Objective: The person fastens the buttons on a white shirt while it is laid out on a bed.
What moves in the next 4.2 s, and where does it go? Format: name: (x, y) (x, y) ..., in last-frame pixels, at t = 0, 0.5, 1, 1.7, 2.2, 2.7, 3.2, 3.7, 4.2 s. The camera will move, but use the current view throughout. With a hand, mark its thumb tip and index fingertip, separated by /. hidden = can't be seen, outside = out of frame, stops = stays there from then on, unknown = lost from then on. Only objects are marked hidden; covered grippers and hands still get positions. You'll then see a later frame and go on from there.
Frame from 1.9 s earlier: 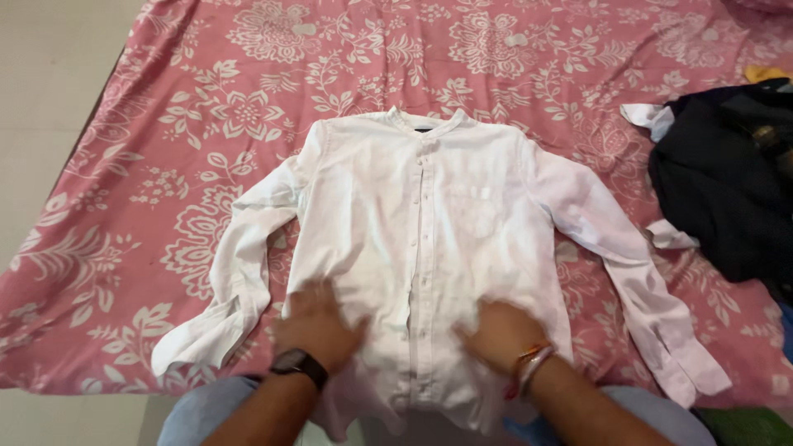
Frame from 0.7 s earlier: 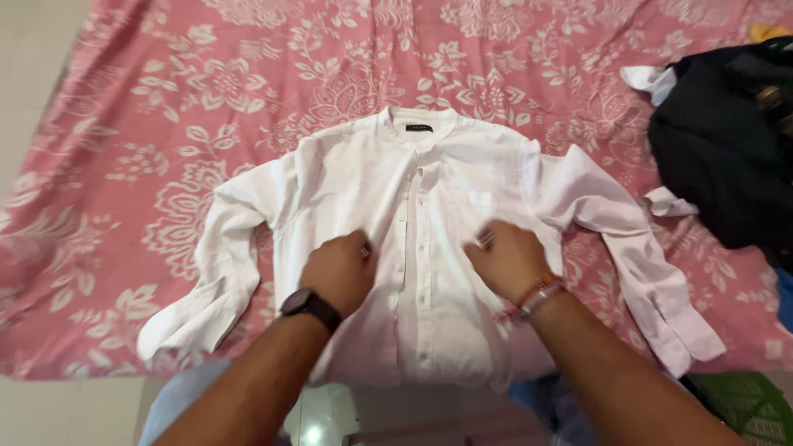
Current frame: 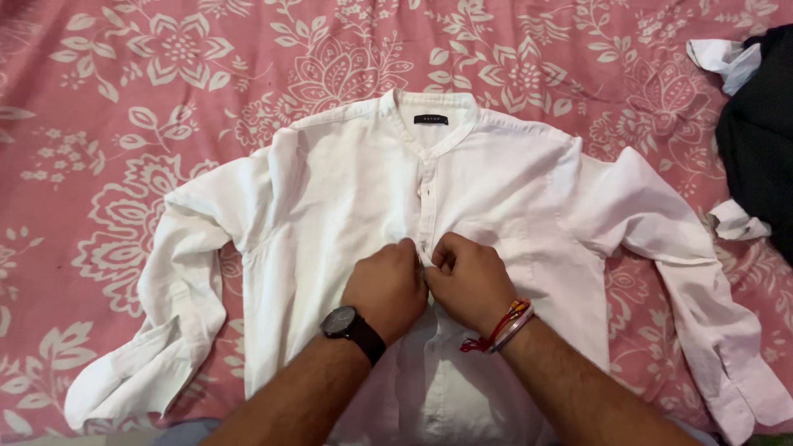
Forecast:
white long-sleeved button-up shirt: (425, 291) (412, 319) (407, 327) (402, 328) (404, 328) (397, 329) (401, 326) stops
left hand: (416, 269)/(406, 265) (395, 249)/(394, 239) (394, 243)/(390, 237) (392, 238)/(388, 238) (389, 241)/(392, 239) (381, 236)/(387, 234) (383, 235)/(390, 236) (386, 243)/(382, 226) (385, 241)/(388, 234)
right hand: (432, 267)/(439, 264) (410, 240)/(421, 225) (409, 240)/(413, 228) (399, 235)/(406, 230) (398, 246)/(400, 236) (397, 253)/(391, 236) (394, 242)/(395, 233) (390, 249)/(397, 241) (392, 252)/(398, 244)

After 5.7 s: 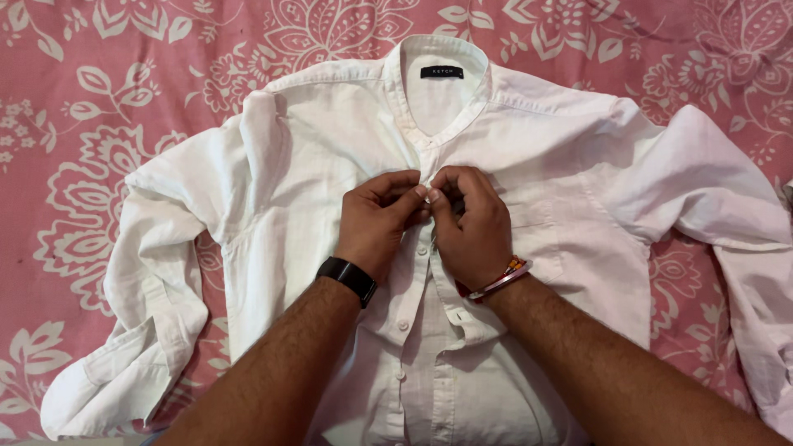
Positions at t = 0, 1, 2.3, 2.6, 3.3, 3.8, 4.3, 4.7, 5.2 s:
white long-sleeved button-up shirt: (431, 270) (427, 273) (428, 256) stops
left hand: (421, 188)/(422, 177) (414, 184)/(415, 175) (422, 215)/(417, 211) (420, 212)/(416, 213) (423, 213)/(421, 217) (421, 218)/(424, 224) (424, 218)/(427, 222) (417, 217)/(422, 219) (423, 221)/(423, 219)
right hand: (433, 190)/(437, 186) (435, 191)/(438, 180) (430, 224)/(440, 211) (442, 213)/(445, 207) (435, 214)/(435, 205) (438, 222)/(440, 217) (433, 221)/(433, 219) (438, 223)/(428, 215) (428, 229)/(430, 220)

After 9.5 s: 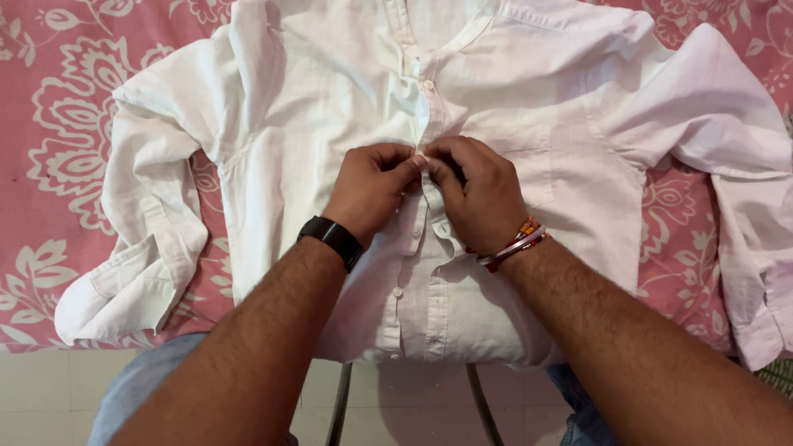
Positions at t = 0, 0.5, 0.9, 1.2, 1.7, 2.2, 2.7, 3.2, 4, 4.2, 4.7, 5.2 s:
white long-sleeved button-up shirt: (429, 203) (449, 196) (449, 196) (468, 193) (474, 192) (490, 119) (484, 128) (481, 113) (472, 130) (471, 161) (464, 182) (453, 180)
left hand: (421, 160)/(426, 167) (405, 122)/(401, 121) outside outside outside outside unknown
right hand: (429, 161)/(431, 152) (494, 117)/(487, 114) (705, 3)/outside outside outside outside outside (455, 252)/(470, 240) (467, 227)/(466, 229) (479, 190)/(481, 174) (457, 187)/(464, 166) (460, 174)/(465, 166)

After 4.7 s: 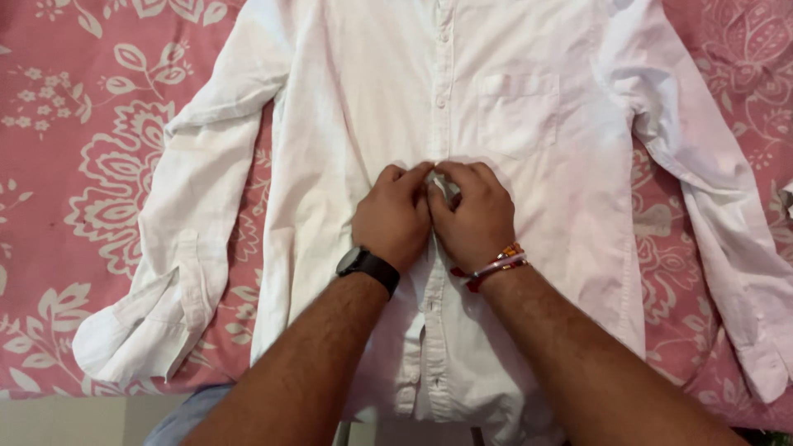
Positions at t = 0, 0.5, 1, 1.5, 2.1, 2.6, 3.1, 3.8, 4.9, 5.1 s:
left hand: (422, 188)/(429, 167) (418, 174)/(409, 174) (415, 179)/(409, 183) (421, 184)/(421, 182) (422, 185)/(423, 185) (418, 186)/(421, 181) (425, 174)/(427, 176) stops

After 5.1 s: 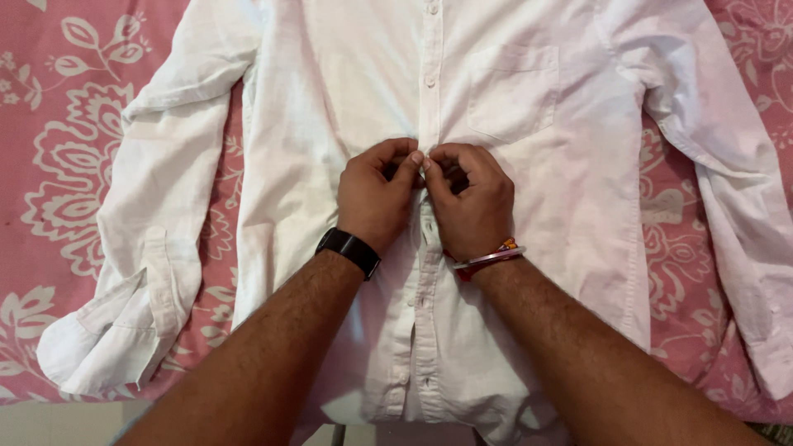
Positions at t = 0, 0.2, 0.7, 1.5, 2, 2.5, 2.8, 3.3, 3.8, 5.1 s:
white long-sleeved button-up shirt: (428, 173) (423, 169) (422, 174) (424, 172) (426, 171) (426, 173) (423, 173) (422, 173) (420, 155) (422, 154)
left hand: (419, 154)/(417, 148) (418, 151)/(416, 152) (414, 157)/(408, 148) (420, 151)/(418, 147) (420, 155)/(418, 148) (419, 156)/(418, 150) (419, 156)/(417, 152) (417, 155)/(414, 151) (400, 172)/(399, 164) (417, 191)/(415, 194)
right hand: (428, 161)/(433, 158) (426, 162)/(428, 158) (421, 165)/(427, 158) (428, 160)/(433, 155) (429, 157)/(433, 154) (428, 158)/(431, 154) (424, 164)/(428, 156) (427, 155)/(425, 156) (411, 206)/(427, 187) (424, 192)/(430, 190)

